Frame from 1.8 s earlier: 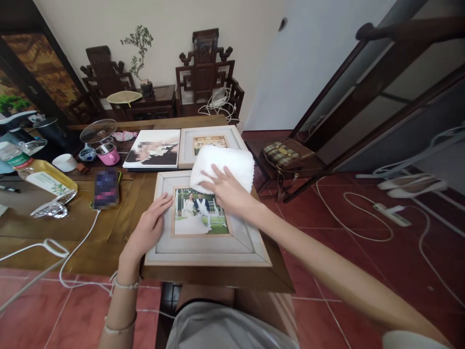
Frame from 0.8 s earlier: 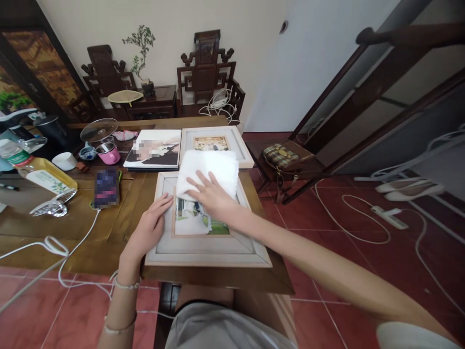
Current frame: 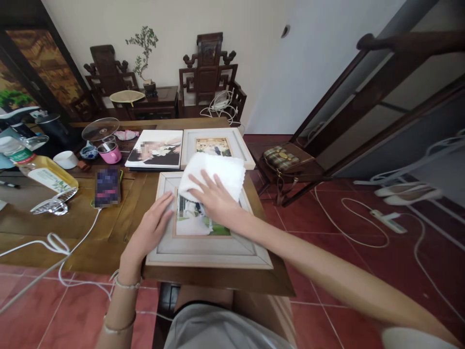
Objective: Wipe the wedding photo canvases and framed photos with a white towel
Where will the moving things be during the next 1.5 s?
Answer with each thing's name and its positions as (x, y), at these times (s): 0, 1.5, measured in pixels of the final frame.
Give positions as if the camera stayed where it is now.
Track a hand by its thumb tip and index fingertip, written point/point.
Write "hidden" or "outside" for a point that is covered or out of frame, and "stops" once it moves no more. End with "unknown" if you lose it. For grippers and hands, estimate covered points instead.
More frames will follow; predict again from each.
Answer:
white towel: (214, 178) (185, 175)
right hand: (209, 203)/(186, 193) (193, 189)/(172, 192)

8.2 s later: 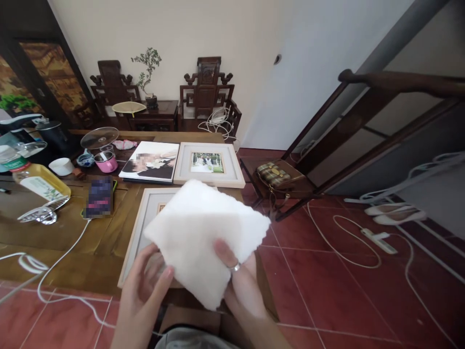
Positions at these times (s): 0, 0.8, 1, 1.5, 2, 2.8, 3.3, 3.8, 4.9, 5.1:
white towel: (205, 238) (140, 207) (128, 201) (138, 209) (146, 196) (137, 228) (145, 203) (141, 229) (152, 212) (152, 186)
framed wedding photo with golden background: (178, 231) (178, 231) (183, 231) (185, 227) (187, 227) (190, 225) (187, 225) stops
right hand: (220, 238)/(224, 216) (227, 242)/(237, 218) (219, 242)/(225, 216) (222, 233)/(223, 208) (222, 238)/(217, 214) (217, 222)/(204, 210) (217, 226)/(204, 216) (217, 225)/(205, 213) stops

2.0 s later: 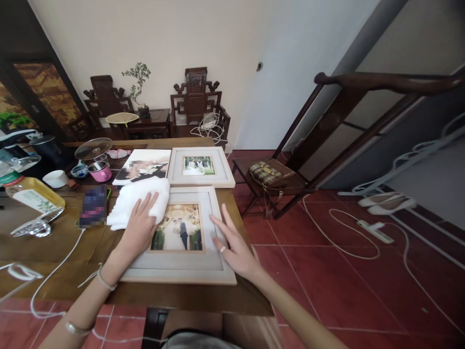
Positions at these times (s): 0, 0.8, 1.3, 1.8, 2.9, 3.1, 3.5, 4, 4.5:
white towel: (139, 202) (131, 233) (138, 208) (134, 233) (144, 216) (144, 192) (143, 251) (163, 219) (165, 217)
left hand: (155, 219)/(154, 228) (150, 252)/(147, 267) (156, 228)/(152, 238) (157, 255)/(143, 274) (171, 233)/(159, 244) (168, 206)/(160, 213) (164, 273)/(165, 279) (186, 238)/(181, 245) (183, 242)/(182, 244)
right hand: (213, 237)/(208, 215) (207, 222)/(195, 211) (208, 225)/(196, 217) (208, 225)/(196, 214) (211, 227)/(197, 212) stops

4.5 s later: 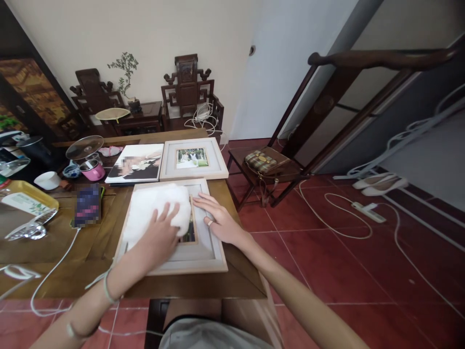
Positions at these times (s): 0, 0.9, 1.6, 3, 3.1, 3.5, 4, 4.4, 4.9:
white towel: (158, 212) (185, 185) (131, 216) (129, 252) (132, 233) (141, 204) (154, 251) (156, 196) (164, 253)
left hand: (176, 236)/(176, 238) (199, 201)/(200, 202) (144, 241)/(144, 253) (145, 278)/(144, 292) (153, 255)/(150, 266) (161, 215)/(158, 220) (175, 279)/(172, 289) (176, 211)/(176, 212) (186, 283)/(187, 278)

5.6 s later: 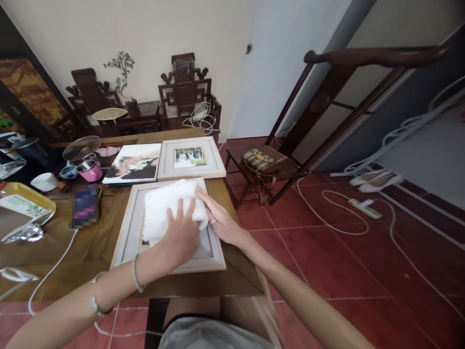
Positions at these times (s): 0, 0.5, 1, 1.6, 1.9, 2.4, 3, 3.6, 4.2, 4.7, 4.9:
white towel: (174, 209) (160, 247) (183, 182) (129, 198) (126, 245) (137, 197) (126, 258) (134, 193) (114, 264) (132, 198) (133, 197)
left hand: (193, 233)/(197, 227) (177, 283)/(181, 281) (186, 204)/(196, 194) (139, 212)/(148, 218) (133, 272)/(150, 268) (146, 218)/(152, 221) (125, 296)/(145, 292) (151, 213)/(149, 219) (126, 289)/(145, 282) (152, 213)/(151, 217) (151, 213)/(151, 216)
right hand: (203, 210)/(194, 191) (200, 213)/(188, 206) stops

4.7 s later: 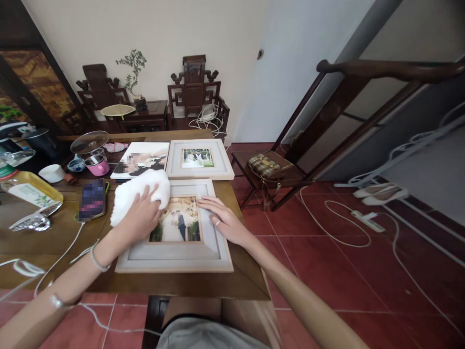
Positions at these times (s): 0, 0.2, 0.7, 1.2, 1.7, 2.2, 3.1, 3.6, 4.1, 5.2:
white towel: (141, 194) (141, 193) (155, 261) (156, 195) (163, 248) (163, 201) (171, 201) (172, 260) (179, 187) (132, 197)
left hand: (160, 211)/(158, 214) (158, 210)/(158, 214) (165, 299)/(179, 296) (174, 212)/(171, 216) (182, 282)/(190, 271) (177, 223)/(178, 224) (190, 221)/(194, 212) (196, 303)/(196, 297) (164, 204)/(172, 209) (139, 211)/(146, 216)

